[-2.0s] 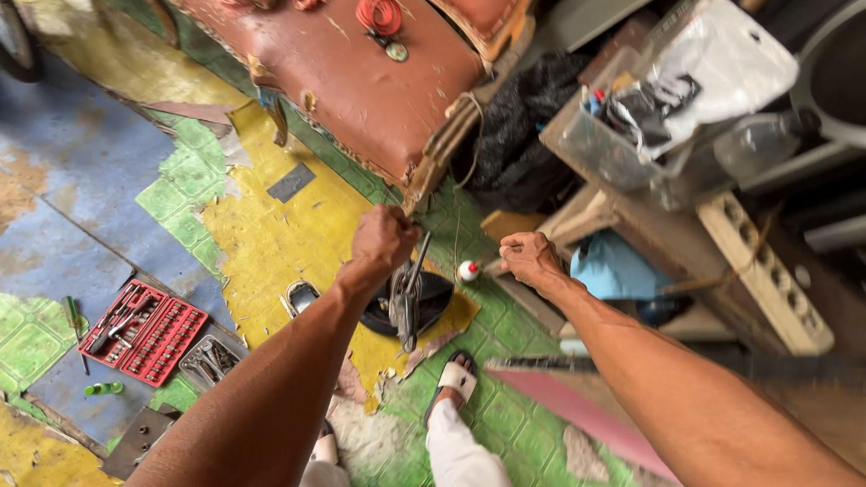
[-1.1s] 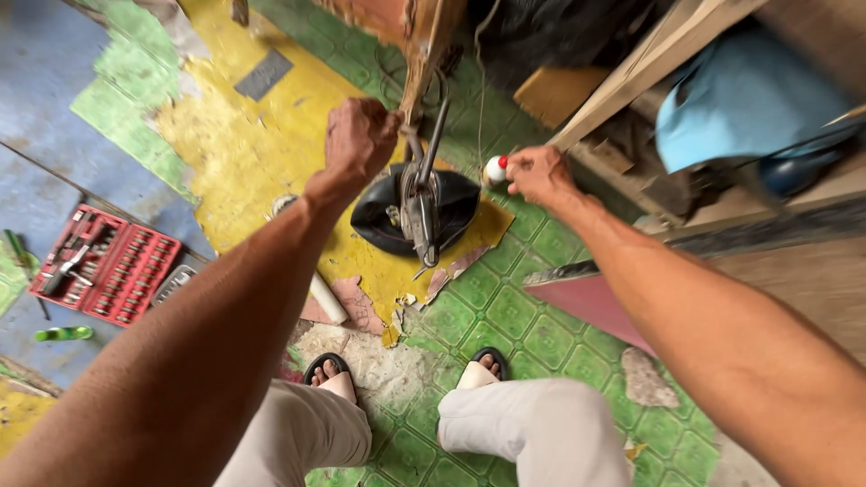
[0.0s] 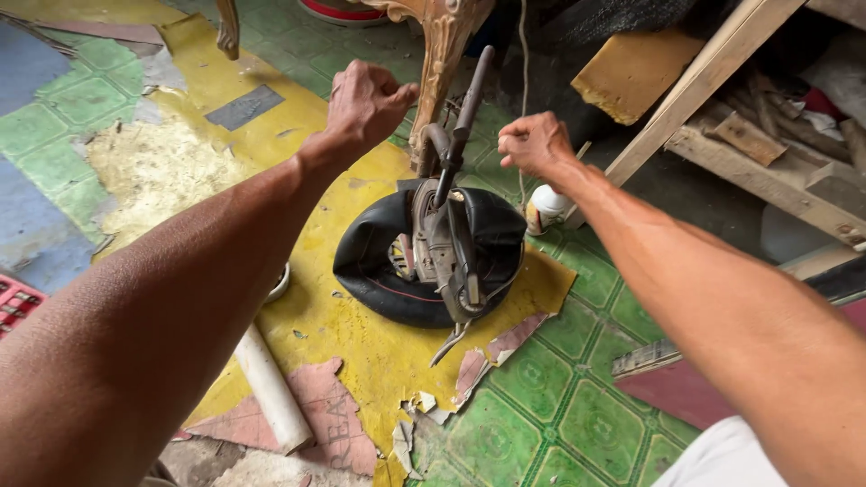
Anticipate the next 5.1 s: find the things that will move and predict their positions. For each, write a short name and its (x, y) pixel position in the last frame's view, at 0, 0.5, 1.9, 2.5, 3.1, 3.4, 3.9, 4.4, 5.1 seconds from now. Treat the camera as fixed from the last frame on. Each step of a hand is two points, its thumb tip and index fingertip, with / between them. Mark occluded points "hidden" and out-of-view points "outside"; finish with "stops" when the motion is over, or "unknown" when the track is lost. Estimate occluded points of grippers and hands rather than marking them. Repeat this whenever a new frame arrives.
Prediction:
left hand: (415, 85)/(399, 107) (460, 91)/(452, 88) (468, 140)/(460, 106) (470, 147)/(440, 157) (435, 171)/(421, 173) (441, 152)/(441, 138) (443, 135)/(440, 131) (376, 226)/(363, 216) (376, 228)/(356, 229)
right hand: (501, 135)/(493, 134) (508, 82)/(508, 59) (471, 74)/(483, 48) (482, 69)/(490, 69) (482, 152)/(487, 153) (482, 153)/(486, 145) (482, 138)/(488, 136) (497, 224)/(492, 192) (508, 223)/(508, 217)

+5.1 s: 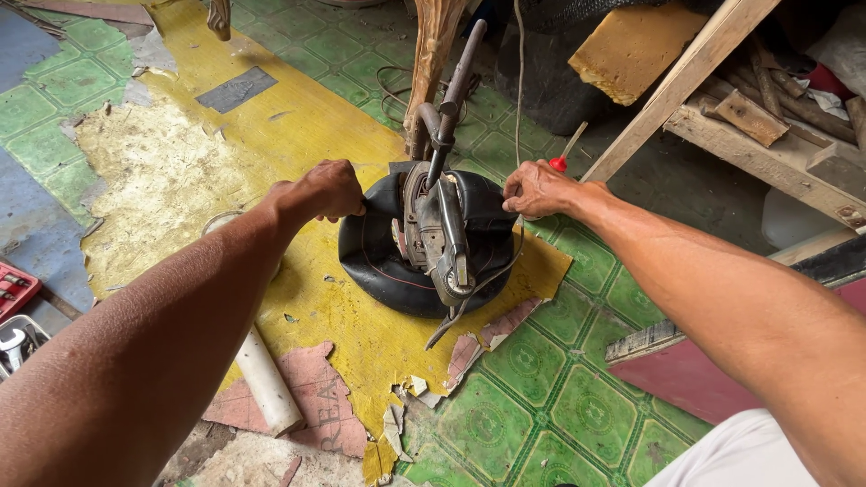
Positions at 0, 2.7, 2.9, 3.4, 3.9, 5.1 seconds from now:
left hand: (368, 212)/(348, 213) (373, 39)/(375, 40) (356, 164)/(347, 164) (386, 217)/(369, 198) (380, 215)/(365, 222) (391, 189)/(370, 232)
right hand: (503, 207)/(503, 201) (550, 225)/(559, 224) (554, 217)/(566, 208) (540, 207)/(561, 184) (533, 205)/(552, 180) (523, 199)/(550, 184)

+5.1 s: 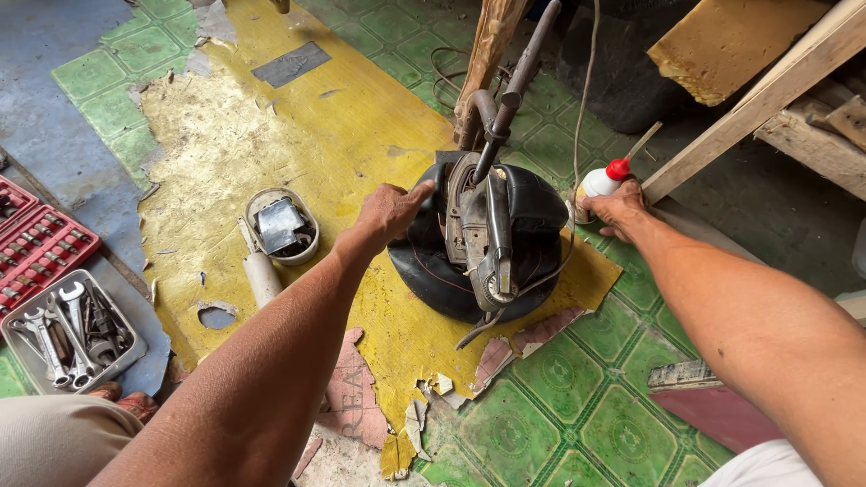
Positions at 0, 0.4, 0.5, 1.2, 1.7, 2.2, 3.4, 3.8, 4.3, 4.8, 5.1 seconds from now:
white squeeze bottle with red cap: (598, 188) (598, 191) (605, 181) (612, 148) (608, 166) (606, 171) (587, 149) (595, 159) (617, 168) (623, 206) (611, 218)
left hand: (435, 178)/(409, 220) (438, 189)/(407, 225) (436, 186)/(409, 225) (435, 196)/(412, 212) (425, 192)/(430, 193) (426, 197)/(431, 196) (427, 195)/(431, 197) (431, 188)/(430, 199) (415, 178)/(411, 194) (428, 193)/(420, 206) (433, 192)/(421, 206)
right hand: (574, 199)/(605, 186) (575, 199)/(626, 170) (578, 187)/(629, 154) (589, 178)/(605, 122) (597, 198)/(596, 149) (601, 202)/(597, 154) (605, 172)/(571, 133) (588, 195)/(577, 145) (594, 196)/(611, 147) (604, 217)/(620, 191) (597, 218)/(622, 192)

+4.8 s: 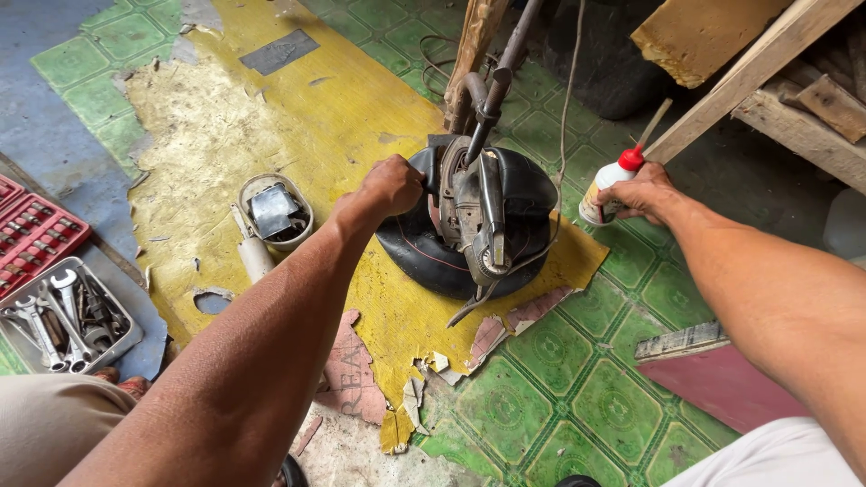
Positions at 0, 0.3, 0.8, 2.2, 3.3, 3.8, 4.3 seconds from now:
right hand: (591, 199)/(606, 175) (585, 200)/(607, 175) (590, 234)/(609, 242) (612, 224)/(618, 220) stops

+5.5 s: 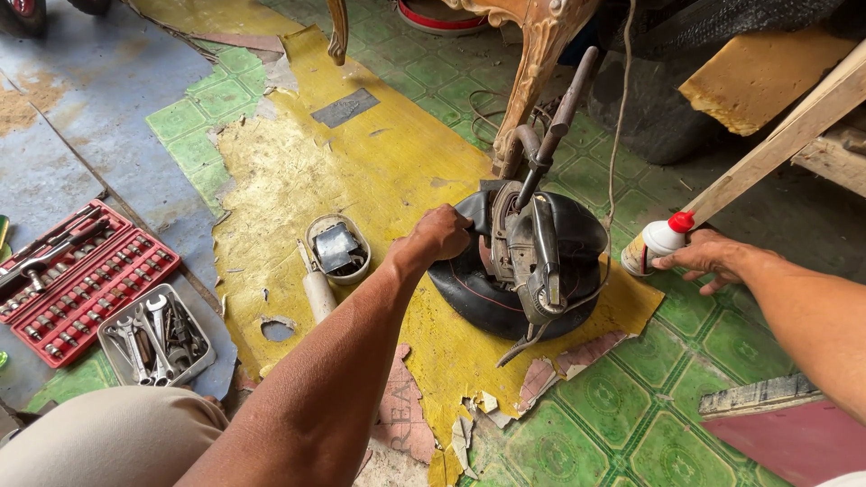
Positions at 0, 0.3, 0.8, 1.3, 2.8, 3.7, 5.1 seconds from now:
white squeeze bottle with red cap: (654, 245) (653, 245) (653, 244) (665, 205) (648, 194) (622, 195) (660, 247)
right hand: (647, 267)/(663, 246) (638, 265)/(661, 244) (631, 261)/(656, 237) (635, 213)/(664, 197) (646, 230)/(641, 186) (639, 224)/(622, 193) (647, 251)/(664, 233)

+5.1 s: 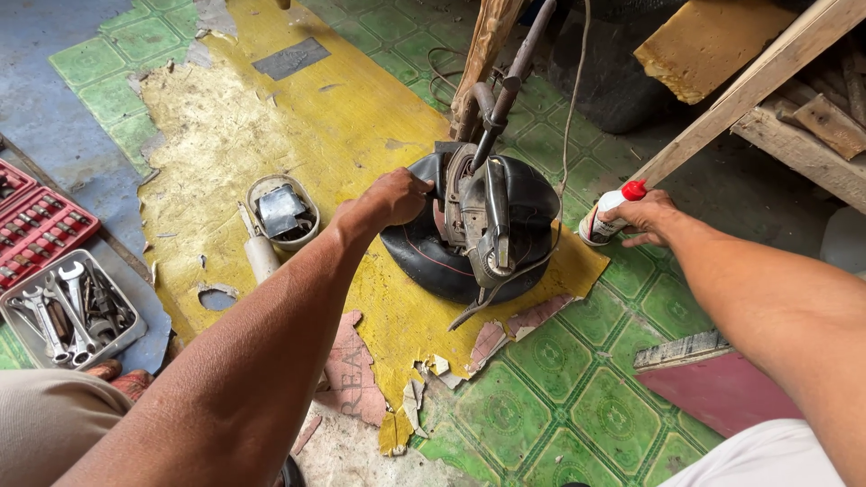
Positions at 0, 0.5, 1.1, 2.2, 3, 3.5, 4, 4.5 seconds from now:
left hand: (413, 196)/(438, 186) (420, 191)/(438, 186) (423, 188)/(427, 192) (426, 190)/(419, 200) (423, 189)/(425, 194) (422, 192)/(432, 184) (423, 177)/(427, 169) (418, 178)/(425, 172)
right hand: (597, 218)/(613, 201) (605, 251)/(612, 259) (580, 185)/(579, 188) (573, 186)/(570, 189) (594, 228)/(592, 232) (605, 235)/(619, 224) (597, 228)/(611, 216) (592, 224)/(629, 199)

